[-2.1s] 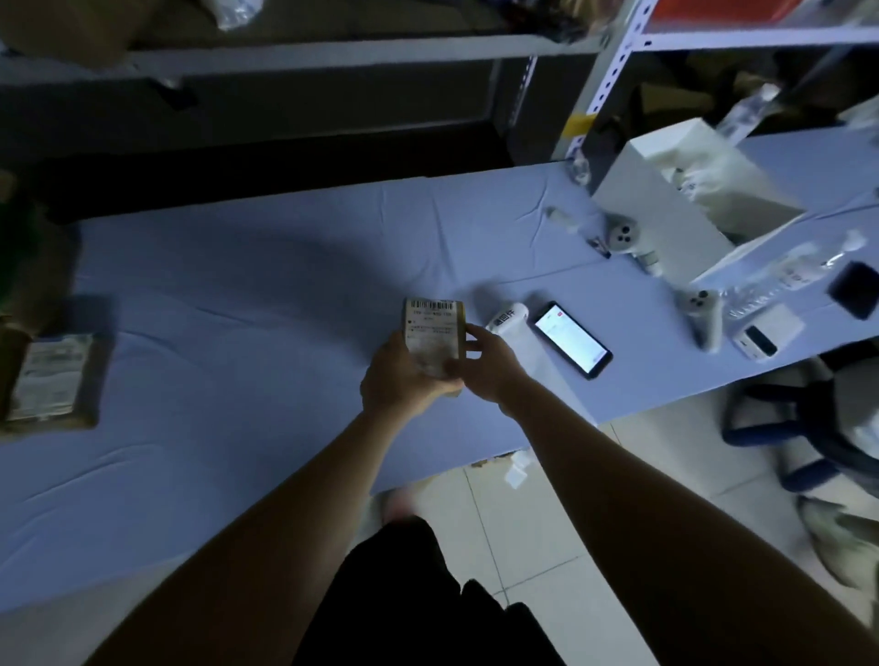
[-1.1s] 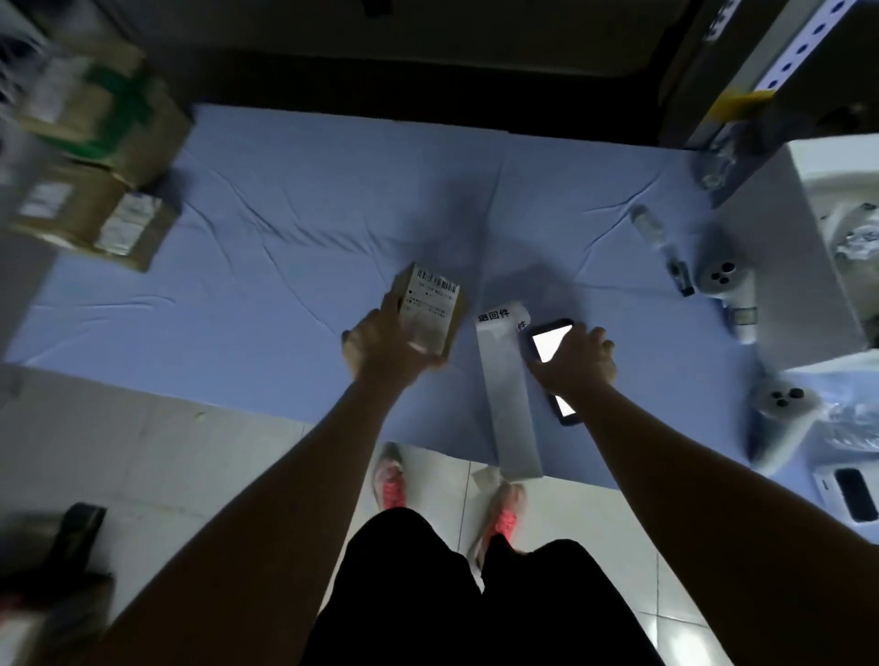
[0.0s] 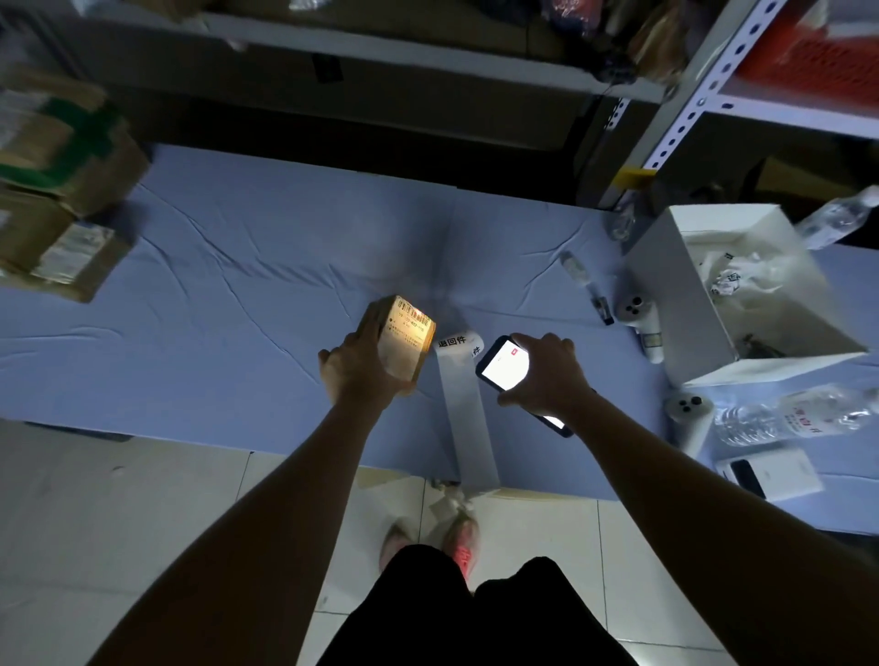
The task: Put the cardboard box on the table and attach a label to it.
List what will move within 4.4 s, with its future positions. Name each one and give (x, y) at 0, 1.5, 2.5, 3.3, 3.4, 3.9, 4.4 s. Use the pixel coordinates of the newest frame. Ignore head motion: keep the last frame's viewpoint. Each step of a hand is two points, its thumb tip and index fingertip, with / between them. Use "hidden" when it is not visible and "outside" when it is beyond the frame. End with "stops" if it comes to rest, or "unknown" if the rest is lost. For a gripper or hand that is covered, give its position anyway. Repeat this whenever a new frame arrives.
small flat cardboard box with shipping label: (401, 339) (379, 338) (379, 338) (379, 338) (379, 338) (379, 338) (371, 333)
white label roll with trailing backing strip: (464, 393) (472, 387) (480, 377) (462, 376) stops
white sticker with black Chinese characters: hidden (466, 341) (456, 300) (421, 290) (413, 296) (375, 348) (374, 352)
left hand: (415, 380)/(373, 300) (456, 357)/(453, 340) (446, 298)/(440, 312) (415, 298)/(389, 285) (395, 296)/(394, 296) (353, 332)/(357, 337) (360, 355)/(348, 333)
right hand: (494, 399)/(513, 340) (466, 360)/(465, 354) (479, 356)/(479, 362) (433, 291)/(438, 279) (422, 300)/(425, 288) (387, 347)/(390, 345) (385, 340)/(397, 335)

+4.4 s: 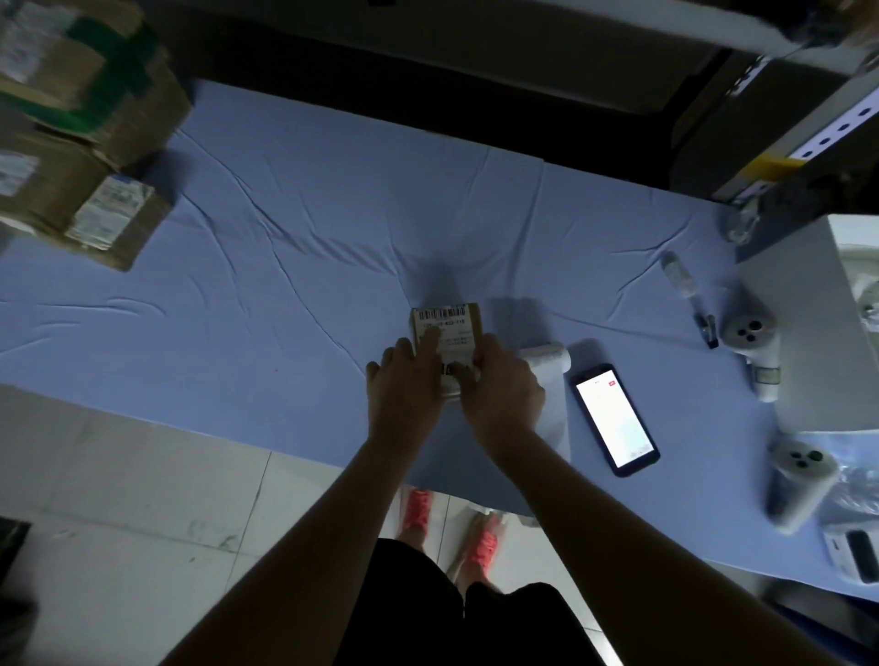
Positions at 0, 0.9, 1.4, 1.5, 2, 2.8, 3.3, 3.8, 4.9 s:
small flat cardboard box with shipping label: (448, 346) (322, 366) outside outside outside outside (116, 246) stops
white sticker with black Chinese characters: (450, 369) (328, 381) outside outside outside outside (112, 253) (73, 233) hidden
left hand: (432, 370)/(420, 344) (307, 388)/(288, 348) outside outside outside outside (103, 257)/(112, 249) (60, 233)/(64, 222) outside
right hand: (466, 359)/(479, 352) (361, 375)/(352, 347) outside outside outside outside (112, 256)/(128, 247) (85, 245)/(99, 236) outside

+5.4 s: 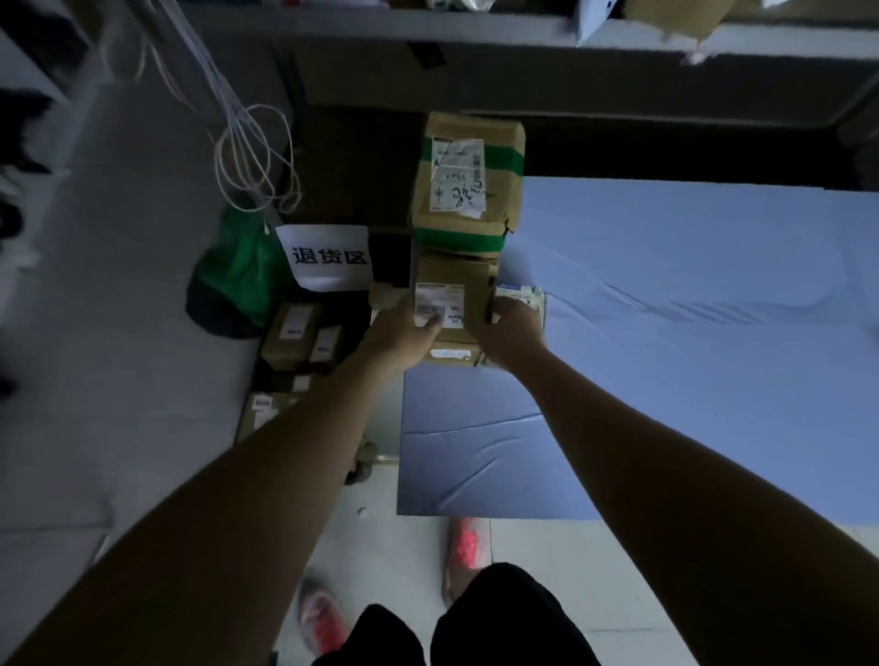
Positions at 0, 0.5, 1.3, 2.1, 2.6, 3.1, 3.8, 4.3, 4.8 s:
brown cardboard box with small barcode label: (452, 308) (450, 304) (858, 417) outside outside outside outside outside outside
left hand: (444, 313)/(428, 308) (446, 313)/(427, 306) outside/(853, 424) outside outside outside outside outside outside
right hand: (471, 306)/(477, 322) (477, 306)/(476, 307) outside outside outside outside outside outside outside

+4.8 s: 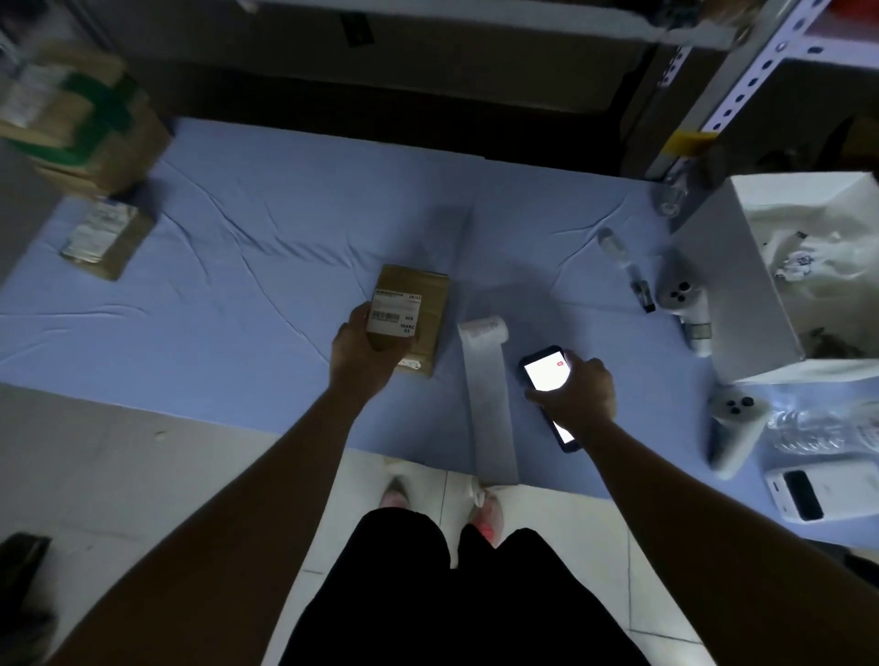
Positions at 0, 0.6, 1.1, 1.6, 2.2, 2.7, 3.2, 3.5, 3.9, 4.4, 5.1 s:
black handheld scanner with lit screen: (556, 395) (566, 379) stops
white label roll with trailing backing strip: (486, 382) (482, 379) (494, 394) (505, 400) (509, 402) (505, 399) (491, 378) (489, 398) stops
white sticker with black Chinese characters: hidden hidden (492, 342) (508, 348) (510, 347) (500, 336) (474, 300) (468, 306) (454, 322) (429, 305) (405, 276)
left hand: (413, 341)/(377, 305) (417, 327)/(386, 293) (483, 354)/(483, 340) (505, 351)/(502, 355) (510, 354)/(506, 359) (489, 331)/(483, 350) (462, 287)/(459, 272) (449, 307)/(459, 277) (435, 295)/(439, 290) (431, 284)/(436, 274) (396, 267)/(393, 258)
right hand: (525, 389)/(560, 356) (484, 336)/(502, 346) (503, 381)/(498, 378) (513, 382)/(502, 361) (512, 355)/(505, 357) (506, 356)/(503, 372) (510, 349)/(516, 340) (488, 313)/(484, 302) (465, 318)/(471, 293) (425, 304)/(457, 266) (414, 279)/(443, 260)

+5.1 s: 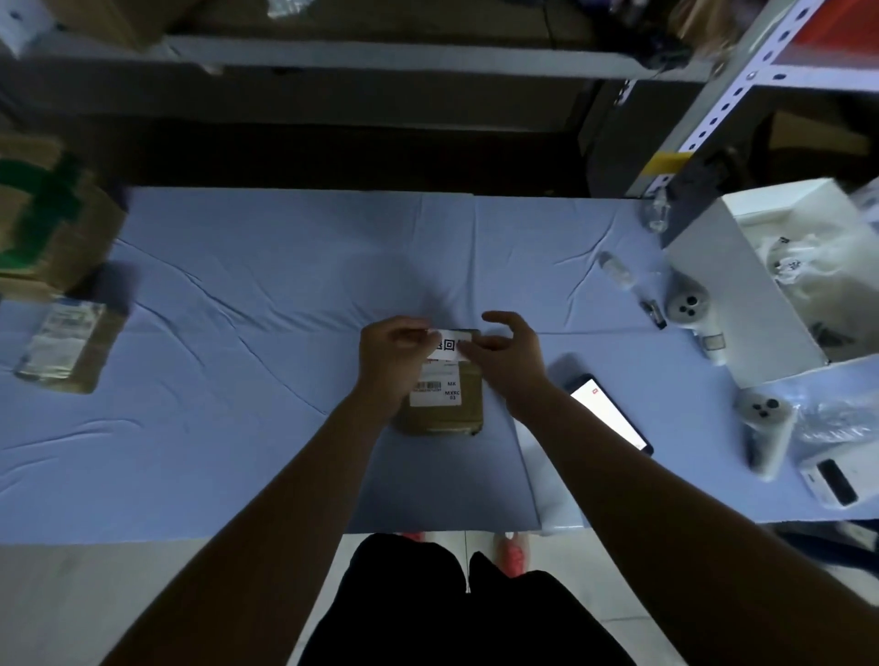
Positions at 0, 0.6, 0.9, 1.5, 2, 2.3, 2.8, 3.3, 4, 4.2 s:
brown cardboard box with small barcode label: (442, 384) (442, 384) (442, 380) (373, 400) outside outside outside outside outside outside
white sticker with black Chinese characters: (448, 345) (437, 342) (435, 343) (354, 358) outside outside outside outside outside outside
left hand: (437, 338)/(433, 329) (423, 338)/(426, 343) (412, 342)/(412, 335) (345, 401)/(347, 386) outside outside outside outside outside outside
right hand: (459, 348)/(481, 321) (452, 338)/(444, 348) (459, 337)/(461, 333) (388, 370)/(390, 360) outside outside outside outside outside outside

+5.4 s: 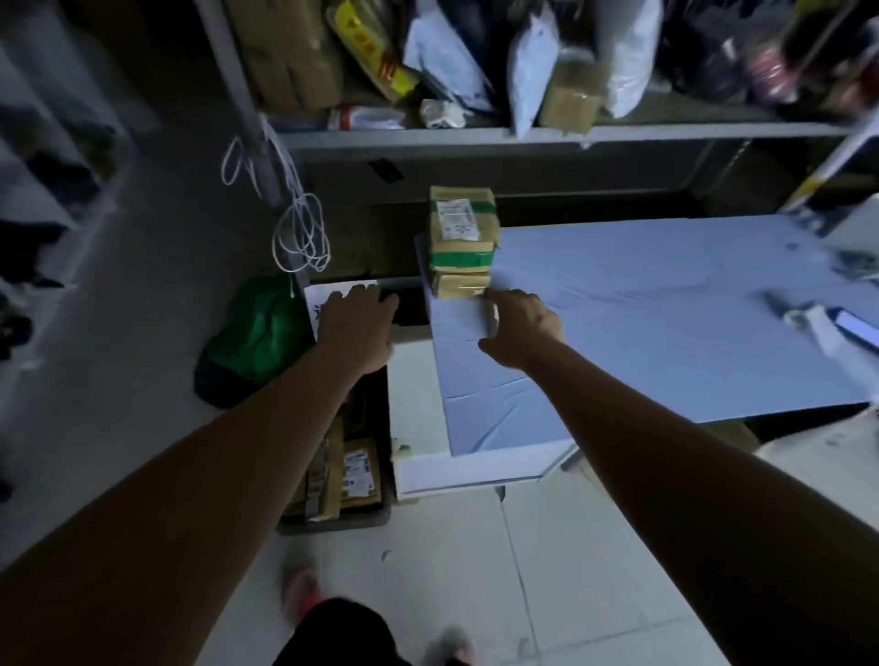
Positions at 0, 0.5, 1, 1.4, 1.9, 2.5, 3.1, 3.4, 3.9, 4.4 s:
small cardboard box with worn label and blue mark: (492, 319) (492, 319) (513, 322) (588, 308) (766, 330) (807, 360) (810, 361) (813, 360) (780, 352) (785, 352)
left hand: (391, 339)/(391, 298) (498, 349)/(482, 312) (528, 338)/(505, 315) (611, 328)/(595, 296) (809, 354)/(783, 326) (857, 369)/(821, 358) outside/(820, 351) outside/(827, 345) (841, 363)/(794, 327) (844, 368)/(801, 325)
right hand: (486, 338)/(487, 304) (550, 323)/(550, 295) (523, 306)/(525, 286) (608, 292)/(606, 271) (809, 313)/(797, 289) (848, 346)/(835, 323) (871, 329)/(867, 305) (869, 334)/(867, 312) outside/(850, 305) outside/(874, 309)

